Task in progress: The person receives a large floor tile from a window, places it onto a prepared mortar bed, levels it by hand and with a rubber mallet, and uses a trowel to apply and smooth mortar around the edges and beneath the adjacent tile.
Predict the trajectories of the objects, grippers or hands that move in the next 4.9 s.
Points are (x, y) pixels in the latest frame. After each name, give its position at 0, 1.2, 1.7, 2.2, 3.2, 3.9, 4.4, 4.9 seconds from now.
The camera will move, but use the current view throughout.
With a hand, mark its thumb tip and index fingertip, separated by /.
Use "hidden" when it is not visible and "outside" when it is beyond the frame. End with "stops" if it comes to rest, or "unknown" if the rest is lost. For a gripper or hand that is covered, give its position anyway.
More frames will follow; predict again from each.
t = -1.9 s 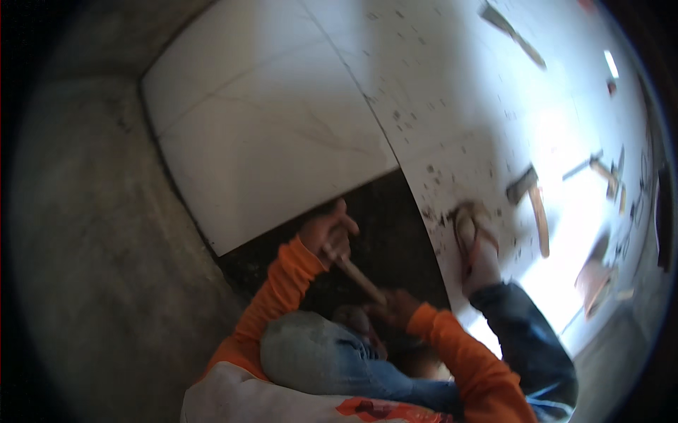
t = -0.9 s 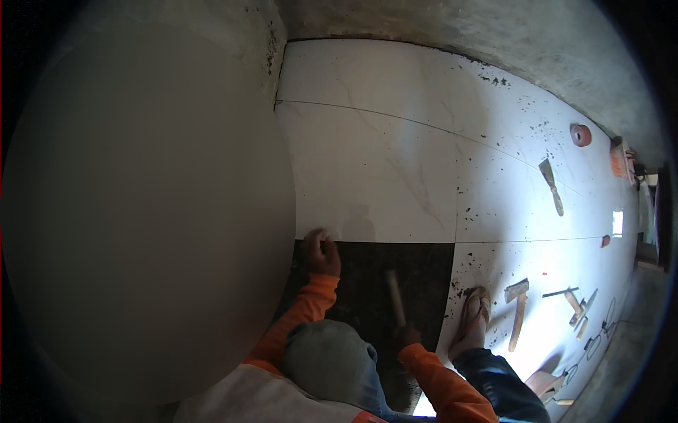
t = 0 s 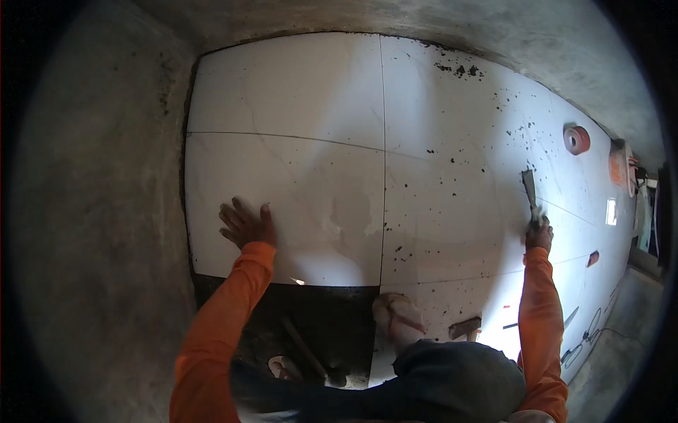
flat metal scraper trowel: (533, 203) hidden (394, 62) hidden hidden (374, 42) (335, 45) (313, 41)
right hand: (533, 227)/(541, 208) (402, 49)/(397, 34) (401, 82)/(395, 65) (380, 78)/(383, 58) (370, 55)/(375, 53) (377, 50)/(364, 38) (336, 54)/(331, 45) (309, 55)/(304, 44)

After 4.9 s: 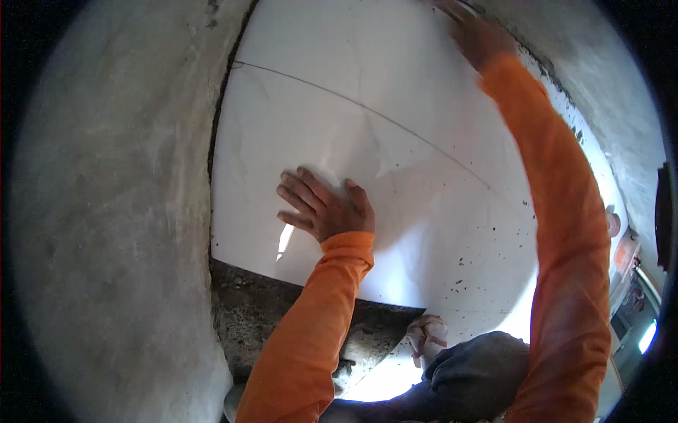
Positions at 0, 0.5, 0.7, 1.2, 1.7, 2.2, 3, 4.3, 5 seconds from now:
flat metal scraper trowel: (445, 4) outside outside hidden hidden hidden outside (500, 57) (567, 232)
right hand: (452, 24)/(446, 7) outside (399, 6)/outside outside outside outside (368, 18)/(372, 1) (506, 87)/(505, 70) (555, 242)/(562, 241)

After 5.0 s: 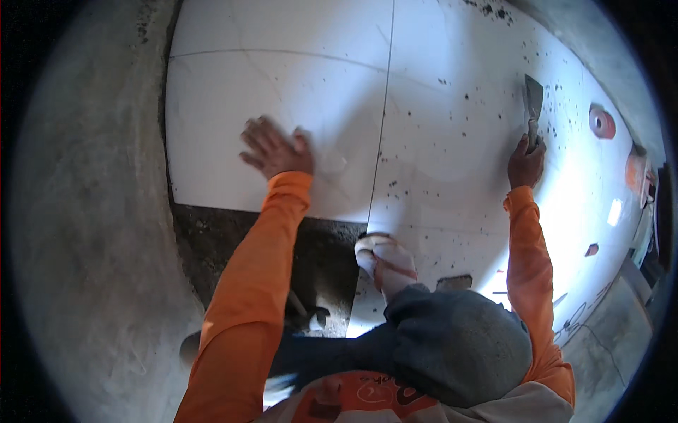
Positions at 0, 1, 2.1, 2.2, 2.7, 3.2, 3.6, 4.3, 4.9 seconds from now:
rubber mallet with wooden handle: (306, 314) (295, 299) (188, 327) (183, 327) (184, 320) (173, 262) (274, 83) (309, 243) (325, 151)
flat metal scraper trowel: (533, 117) (539, 158) stops
left hand: (295, 130)/(261, 118) (292, 286)/(277, 279) (119, 342)/(123, 341) (125, 342)/(128, 339) (129, 342)/(136, 336) (164, 266)/(159, 255) (258, 276)/(257, 239) (270, 203)/(299, 219) (228, 180)/(203, 169)
right hand: (525, 135)/(537, 137) (341, 15)/outside outside outside outside (239, 216)/(255, 259) (253, 102)/(246, 108) (311, 259)/(319, 251) (378, 204)/(391, 197)

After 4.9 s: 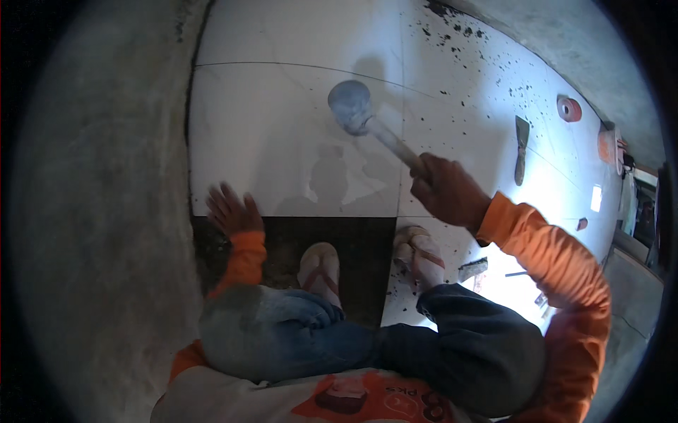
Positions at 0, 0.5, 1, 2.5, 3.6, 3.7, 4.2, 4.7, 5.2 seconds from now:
rubber mallet with wooden handle: (383, 134) (304, 142) (295, 111) (275, 98) (297, 29) (282, 8) (243, 23) (245, 29) (235, 3)
left hand: (247, 196)/(222, 184) (246, 140)/(225, 122) unknown
right hand: (417, 184)/(423, 179) (318, 180)/(326, 174) (314, 151)/(326, 157) (300, 129)/(317, 133) (311, 51)/(325, 65) (299, 39)/(312, 55) (262, 50)/(276, 57) (261, 40)/(279, 52) (257, 31)/(275, 39)

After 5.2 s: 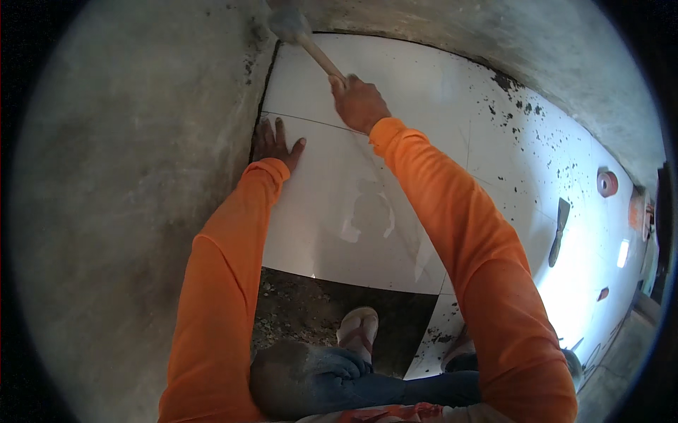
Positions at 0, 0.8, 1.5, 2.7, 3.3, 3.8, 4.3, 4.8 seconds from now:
rubber mallet with wooden handle: (315, 52) (334, 77) (424, 84) (448, 92) (434, 92) (450, 107) (526, 192) (530, 187)
right hand: (336, 90)/(352, 101) (342, 90)/(355, 101) (435, 132)/(438, 144) (459, 135)/(463, 146) (452, 140)/(456, 151) (453, 150)/(456, 159) (520, 227)/(509, 244) (498, 237)/(491, 235)

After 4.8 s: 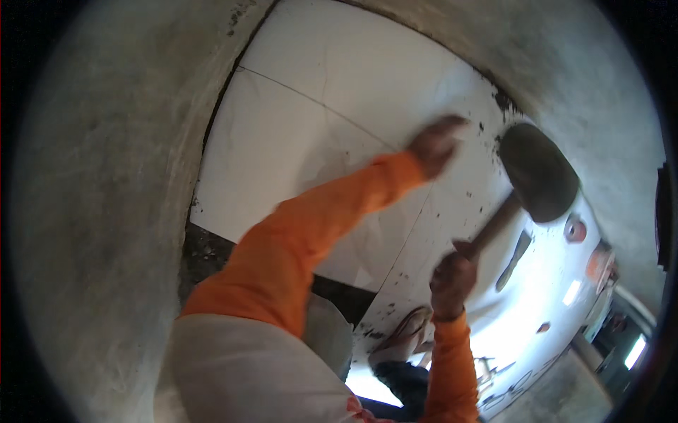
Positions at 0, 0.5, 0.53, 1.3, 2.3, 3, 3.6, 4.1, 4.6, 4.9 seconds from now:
rubber mallet with wooden handle: (502, 215) (314, 176) (311, 174) (344, 209) (427, 179) stops
flat metal scraper trowel: (514, 260) (514, 260) (514, 260) (514, 260) (514, 260) (486, 208) (226, 241) (254, 248) (374, 298) (284, 273)
left hand: (456, 146)/(463, 123) (267, 226)/(252, 203) (273, 229)/(260, 205) (309, 261)/(313, 224) (274, 228)/(258, 202) (273, 293)/(258, 274) (299, 308)/(300, 294) (296, 306)/(299, 297) (269, 285)/(273, 280) (256, 274)/(259, 268)
right hand: (455, 255)/(448, 249) (328, 239)/(342, 239) (327, 239)/(341, 239) (342, 249)/(354, 250) (484, 212)/(493, 208) (479, 238)/(479, 224) (249, 256)/(248, 239) (270, 266)/(267, 243) (399, 322)/(392, 298) (308, 289)/(299, 267)

